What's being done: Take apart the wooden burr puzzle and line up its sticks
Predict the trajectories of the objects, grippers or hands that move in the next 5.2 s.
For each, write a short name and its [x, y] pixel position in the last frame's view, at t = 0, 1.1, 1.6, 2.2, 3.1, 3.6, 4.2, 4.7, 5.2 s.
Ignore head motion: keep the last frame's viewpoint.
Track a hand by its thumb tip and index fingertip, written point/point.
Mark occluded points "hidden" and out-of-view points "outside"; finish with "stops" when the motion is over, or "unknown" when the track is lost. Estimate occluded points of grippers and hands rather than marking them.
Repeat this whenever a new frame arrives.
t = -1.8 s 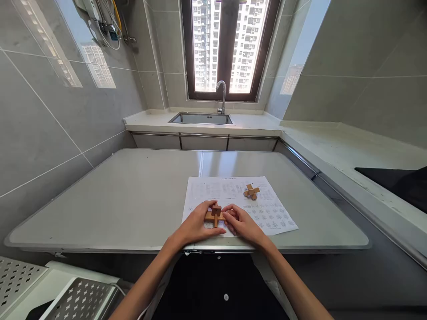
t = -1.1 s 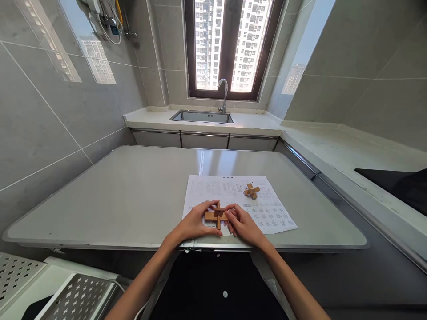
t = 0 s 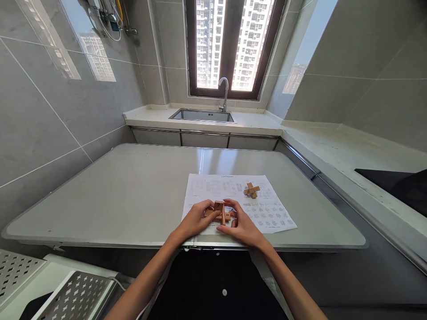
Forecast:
brown notched wooden slat: [218, 207] [209, 196] [215, 203] [212, 199] [215, 211] [220, 213] hidden hidden hidden
brown C-notched wooden slat: [226, 216] [221, 208] [230, 213] [225, 207] [226, 214] [226, 214] [226, 208] [225, 205] [212, 194]
brown slotted wooden slat: [223, 214] [219, 206] [226, 212] [230, 213] [236, 214] [234, 216] [231, 210] [230, 206] [213, 187]
left hand: [220, 212]/[217, 215] [217, 198]/[217, 202] [226, 205]/[224, 207] [225, 202]/[221, 205] [217, 204]/[218, 196] [224, 205]/[226, 202] [234, 212]/[231, 196] [234, 213]/[228, 193] [216, 191]/[215, 181]
right hand: [218, 228]/[223, 202] [218, 223]/[221, 206] [220, 223]/[229, 196] [224, 221]/[230, 198] [231, 225]/[236, 199] [229, 226]/[233, 205] [228, 228]/[236, 195] [229, 225]/[236, 196] [230, 224]/[236, 197]

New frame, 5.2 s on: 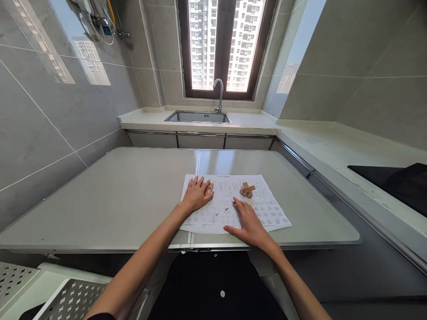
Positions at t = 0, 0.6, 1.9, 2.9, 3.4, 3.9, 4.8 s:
brown C-notched wooden slat: [208, 196] [191, 184] stops
brown slotted wooden slat: [209, 188] [201, 184] stops
light wooden burr puzzle sticks: [248, 189] [248, 189] [248, 189] [248, 189] [245, 191] [218, 207] [216, 214]
left hand: [212, 193]/[211, 182] [189, 203]/[183, 187] [182, 218]/[180, 206] [181, 218]/[179, 207] [181, 218]/[179, 208] [198, 215]/[197, 199] [227, 229]/[217, 208]
right hand: [226, 225]/[232, 198] [228, 223]/[232, 199] [235, 215]/[232, 214] [235, 215]/[233, 212] [242, 195]/[244, 188] [225, 203]/[226, 206] [214, 225]/[209, 219]

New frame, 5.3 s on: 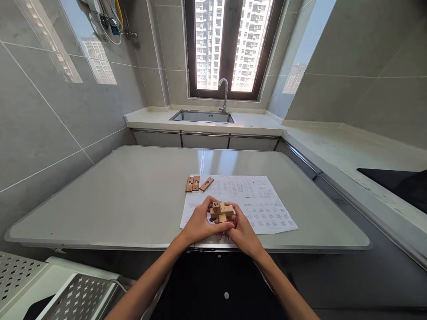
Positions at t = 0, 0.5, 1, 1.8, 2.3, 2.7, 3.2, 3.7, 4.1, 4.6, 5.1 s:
light wooden burr puzzle sticks: [222, 212] [221, 209] [221, 206] [223, 208] [224, 210] [227, 213] [228, 212] [227, 208] [230, 201] [236, 198] [224, 188]
left hand: [232, 225]/[222, 212] [224, 209]/[226, 208] [217, 200]/[215, 199] [222, 204]/[220, 207] [225, 202]/[218, 208] [231, 195]/[220, 204] [220, 194]/[218, 197] [236, 217]/[232, 201] [233, 207]/[231, 195] [240, 209]/[244, 194] [230, 197]/[231, 185]
right hand: [220, 226]/[220, 205] [220, 221]/[219, 202] [220, 220]/[222, 202] [226, 208]/[224, 210] [224, 217]/[222, 216] [228, 221]/[225, 221] [236, 203]/[242, 220] [236, 203]/[236, 218] [238, 204]/[236, 210] [240, 204]/[239, 205] [240, 206]/[239, 203]

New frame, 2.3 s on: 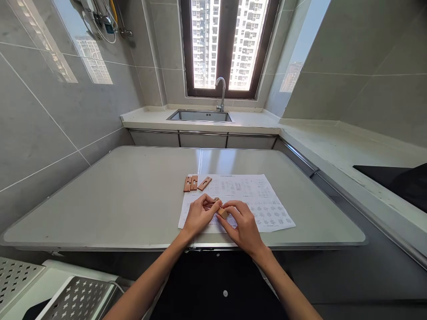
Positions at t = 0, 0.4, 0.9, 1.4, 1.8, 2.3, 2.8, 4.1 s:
light wooden burr puzzle sticks: [221, 210] [225, 213] [225, 212] [225, 207] [227, 201] [233, 198] [221, 187] [207, 183]
left hand: [222, 201]/[215, 207] [228, 194]/[218, 204] [218, 194]/[216, 197] [234, 216]/[229, 200] [231, 207]/[229, 194] [238, 208]/[241, 193] [228, 196]/[228, 185] [183, 194]/[188, 191]
right hand: [221, 216]/[220, 216] [225, 220]/[222, 220] [233, 202]/[240, 219] [234, 202]/[233, 217] [236, 203]/[233, 209] [238, 204]/[236, 205] [238, 205]/[237, 203] [235, 207]/[233, 213]

